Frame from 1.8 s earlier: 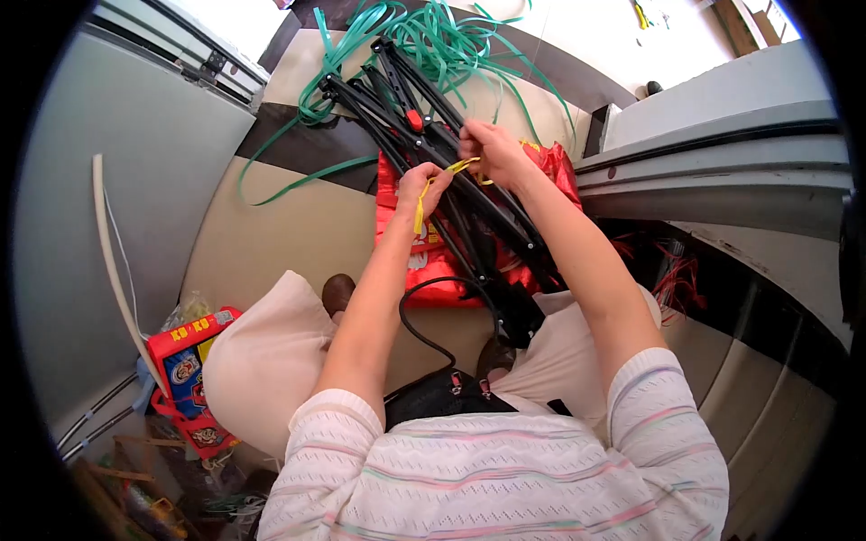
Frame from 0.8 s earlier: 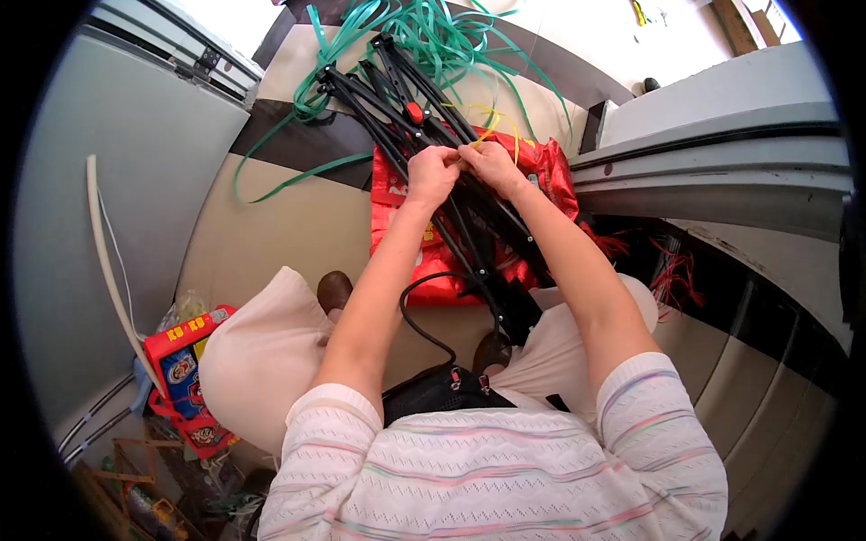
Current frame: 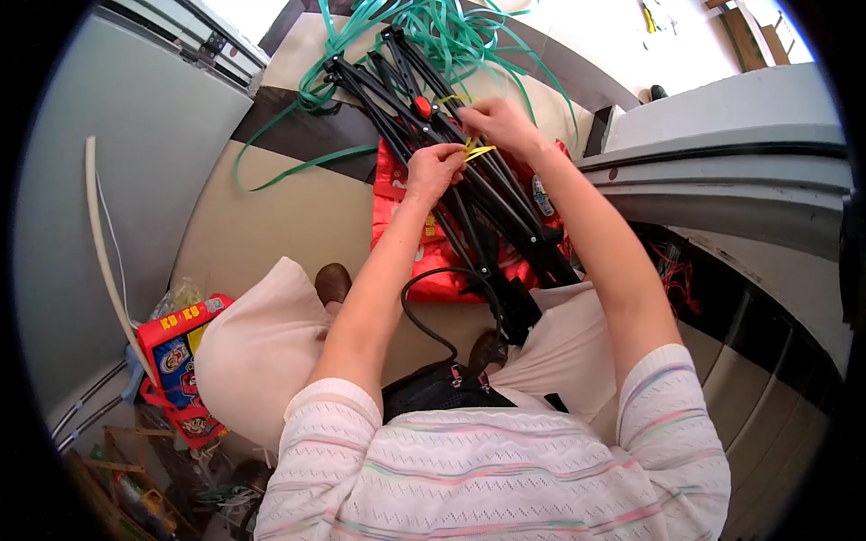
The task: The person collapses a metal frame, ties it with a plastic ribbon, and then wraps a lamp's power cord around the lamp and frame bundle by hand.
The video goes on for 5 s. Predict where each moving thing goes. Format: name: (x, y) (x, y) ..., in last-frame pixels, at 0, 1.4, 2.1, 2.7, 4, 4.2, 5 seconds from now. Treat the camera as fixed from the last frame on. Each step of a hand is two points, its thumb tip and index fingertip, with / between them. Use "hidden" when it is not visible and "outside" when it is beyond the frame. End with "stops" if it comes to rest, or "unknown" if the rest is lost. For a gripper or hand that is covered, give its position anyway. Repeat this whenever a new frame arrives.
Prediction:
yellow plastic ribbon: (471, 149) (462, 143) (462, 146) (461, 150) (461, 158) (462, 158) (455, 159)
left hand: (462, 153)/(464, 154) (456, 156)/(462, 144) (457, 156)/(458, 151) (457, 158)/(459, 150) (456, 163)/(454, 156) (465, 167)/(457, 161) (438, 135)/(442, 140)
right hand: (460, 116)/(469, 131) (465, 160)/(468, 159) (467, 157)/(471, 154) (466, 158)/(468, 154) (464, 159)/(469, 168) (464, 155)/(468, 164) (470, 160)/(471, 164)

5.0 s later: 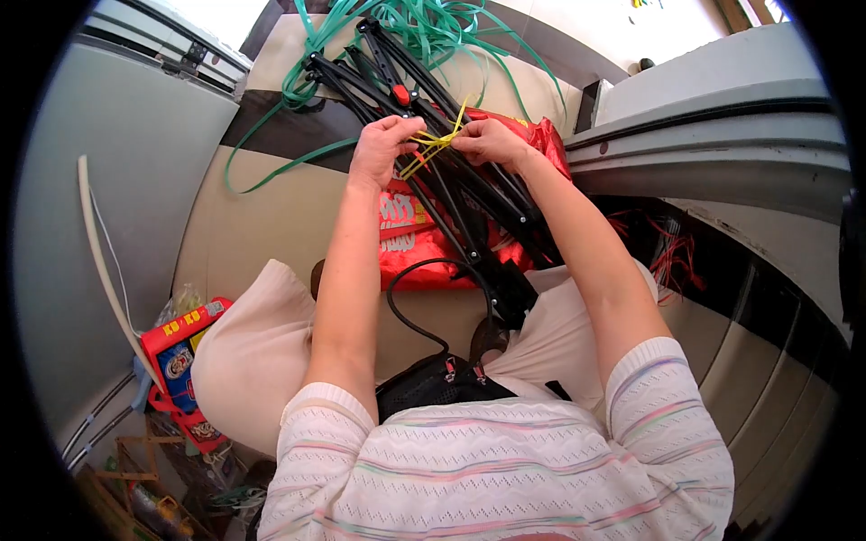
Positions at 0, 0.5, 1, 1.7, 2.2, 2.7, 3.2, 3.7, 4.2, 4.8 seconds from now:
yellow plastic ribbon: (436, 143) (434, 149) (436, 147) (437, 146) (457, 138) (457, 137) (451, 141) (444, 142) (440, 141) (431, 147)
left hand: (414, 120)/(420, 125) (371, 138)/(362, 159) (362, 137)/(368, 149) (390, 108)/(398, 110) (455, 145)/(461, 141) (460, 144)/(457, 143) (445, 145)/(447, 139) (440, 145)/(443, 139) (438, 137)/(434, 132) (416, 148)/(414, 153)
right hand: (452, 143)/(454, 147) (464, 138)/(474, 136) (483, 86)/(477, 97) (487, 100)/(483, 109) (471, 110)/(461, 117) (442, 115)/(435, 90) (469, 151)/(470, 153) (448, 151)/(448, 143) (450, 137)/(442, 129) (456, 139)/(451, 137)

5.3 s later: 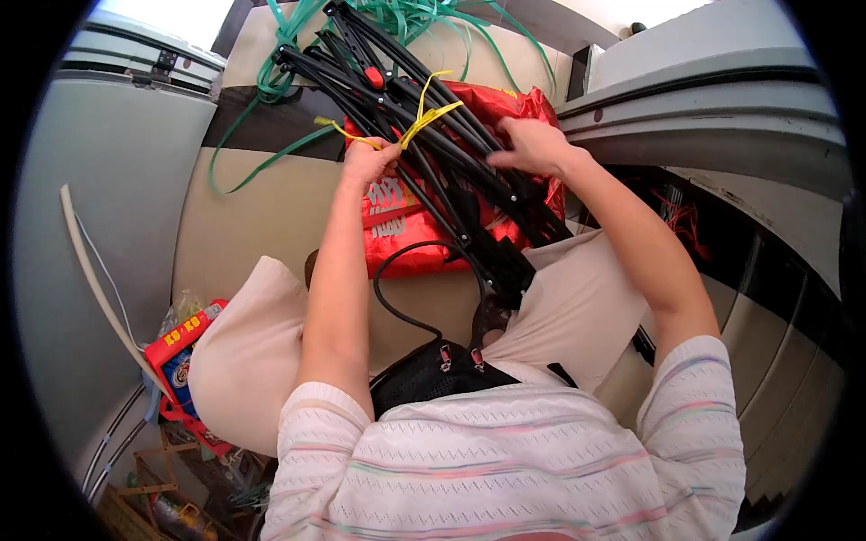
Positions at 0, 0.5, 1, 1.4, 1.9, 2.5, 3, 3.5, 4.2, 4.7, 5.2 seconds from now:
black folding metal frame: (441, 162) (448, 162) (438, 146) (421, 137) (378, 141) hidden hidden hidden hidden hidden hidden
yellow plastic ribbon: (419, 123) (794, 444) stops
left hand: (400, 146)/(396, 155) (377, 74)/(359, 71) (374, 179)/(371, 157) (399, 292)/(396, 278) (424, 355)/(431, 355) (390, 407)/(391, 400) (313, 474)/(317, 458) (289, 469)/(292, 455) (402, 532)/(399, 520) outside outside
right hand: (494, 163)/(509, 136) (504, 206)/(518, 155) (497, 200)/(515, 153) (504, 198)/(511, 148) (502, 196)/(517, 163) (747, 503)/(766, 424) unknown

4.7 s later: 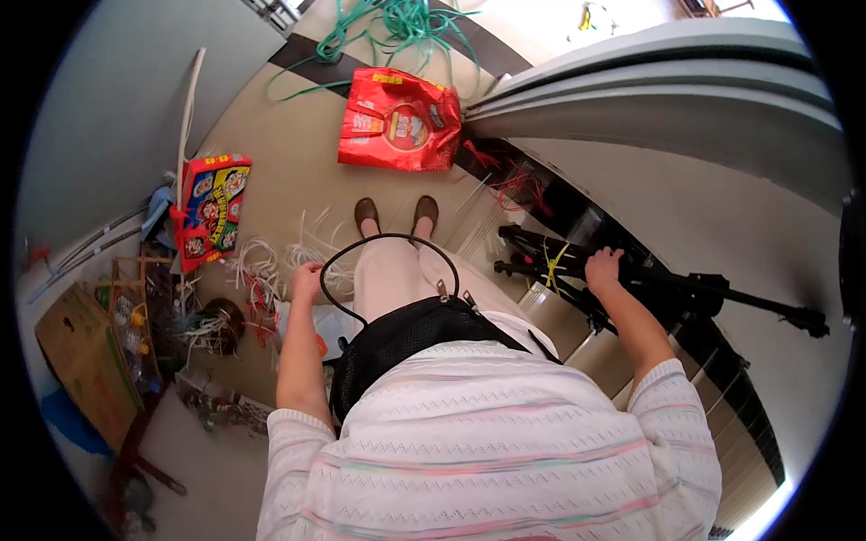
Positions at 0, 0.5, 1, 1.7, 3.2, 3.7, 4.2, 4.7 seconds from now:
black folding metal frame: (616, 284) (615, 294) (607, 308) (608, 322) stops
white gooseneck lamp: (183, 149) (183, 149) (183, 149) (183, 149) (194, 185) (197, 196) (153, 217) (188, 107)
left hand: (323, 268)/(322, 267) (319, 296)/(318, 292) (327, 298)/(326, 294) (320, 313)/(319, 309) (215, 165)/(215, 166) (201, 179)/(205, 179) (155, 199)/(155, 192) (229, 213)/(222, 184)
right hand: (596, 276)/(599, 264) (595, 279)/(595, 273) (596, 283)/(596, 266) (563, 252)/(564, 237) (362, 242)/(376, 245) (206, 145)/(197, 133) (200, 168)/(208, 157) (243, 170)/(257, 172)

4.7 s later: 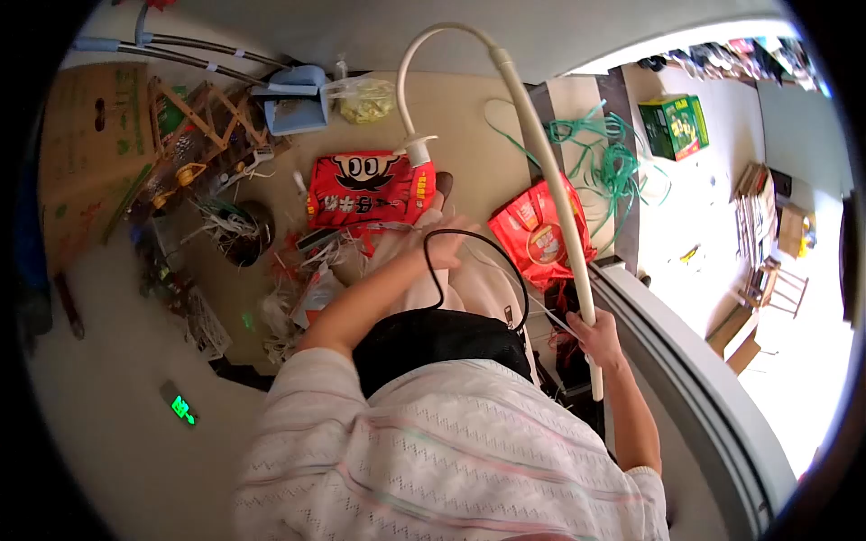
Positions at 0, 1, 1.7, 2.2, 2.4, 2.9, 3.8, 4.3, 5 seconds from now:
white gooseneck lamp: (541, 149) (656, 376) (672, 437) (656, 413) (679, 399) (690, 406) (689, 436) (723, 457) (713, 399)
white power cord with switch: (528, 295) (655, 343) (698, 371) (685, 405) (674, 431) (677, 405) (679, 360) (686, 348) (700, 381)
left hand: (457, 255)/(476, 227) (679, 299)/(689, 273) (679, 385)/(689, 359) (671, 412)/(692, 404) (665, 443)/(676, 427) (678, 405)/(682, 395) (739, 279)/(721, 280) (710, 248)/(705, 250) (700, 321)/(696, 314)
right hand: (569, 315)/(571, 324) (582, 462)/(586, 456) (602, 484)/(617, 437) (627, 413)/(612, 411) (632, 415)/(617, 413) (641, 426)/(626, 420) (641, 473)/(632, 456) (672, 483)/(656, 463) (666, 419)/(661, 415)

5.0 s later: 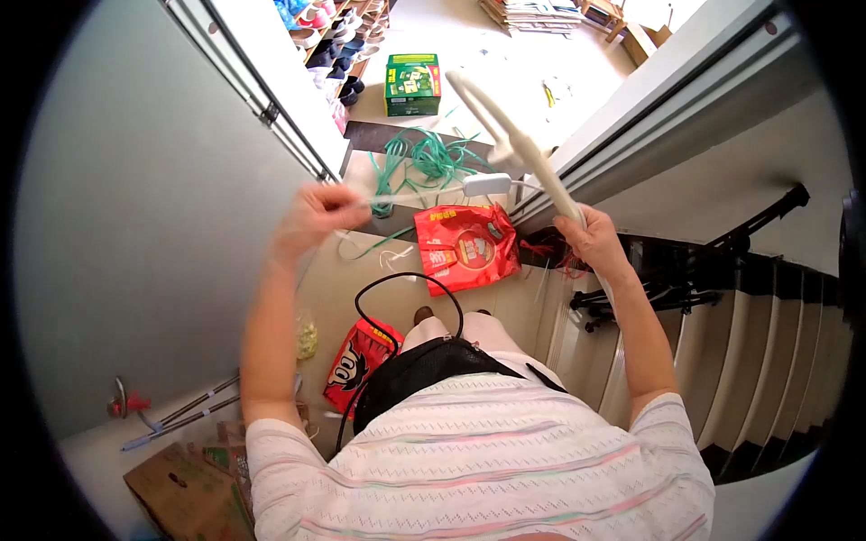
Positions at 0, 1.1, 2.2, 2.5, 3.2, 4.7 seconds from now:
white gooseneck lamp: (530, 156) (561, 174) (528, 218) (612, 161) (586, 156) (511, 105)
white power cord with switch: (487, 184) (579, 188) (566, 241) (628, 209) (600, 145) (539, 149)
left hand: (365, 214)/(365, 216) (394, 192)/(399, 192) (415, 110)/(415, 117) (432, 170)/(435, 181) (428, 138)/(441, 128) (471, 202)/(463, 202)
right hand: (557, 221)/(558, 225) (579, 252)/(566, 269) (569, 295)/(561, 300) (614, 253)/(586, 261) (573, 176)/(577, 184) (528, 187)/(526, 182)

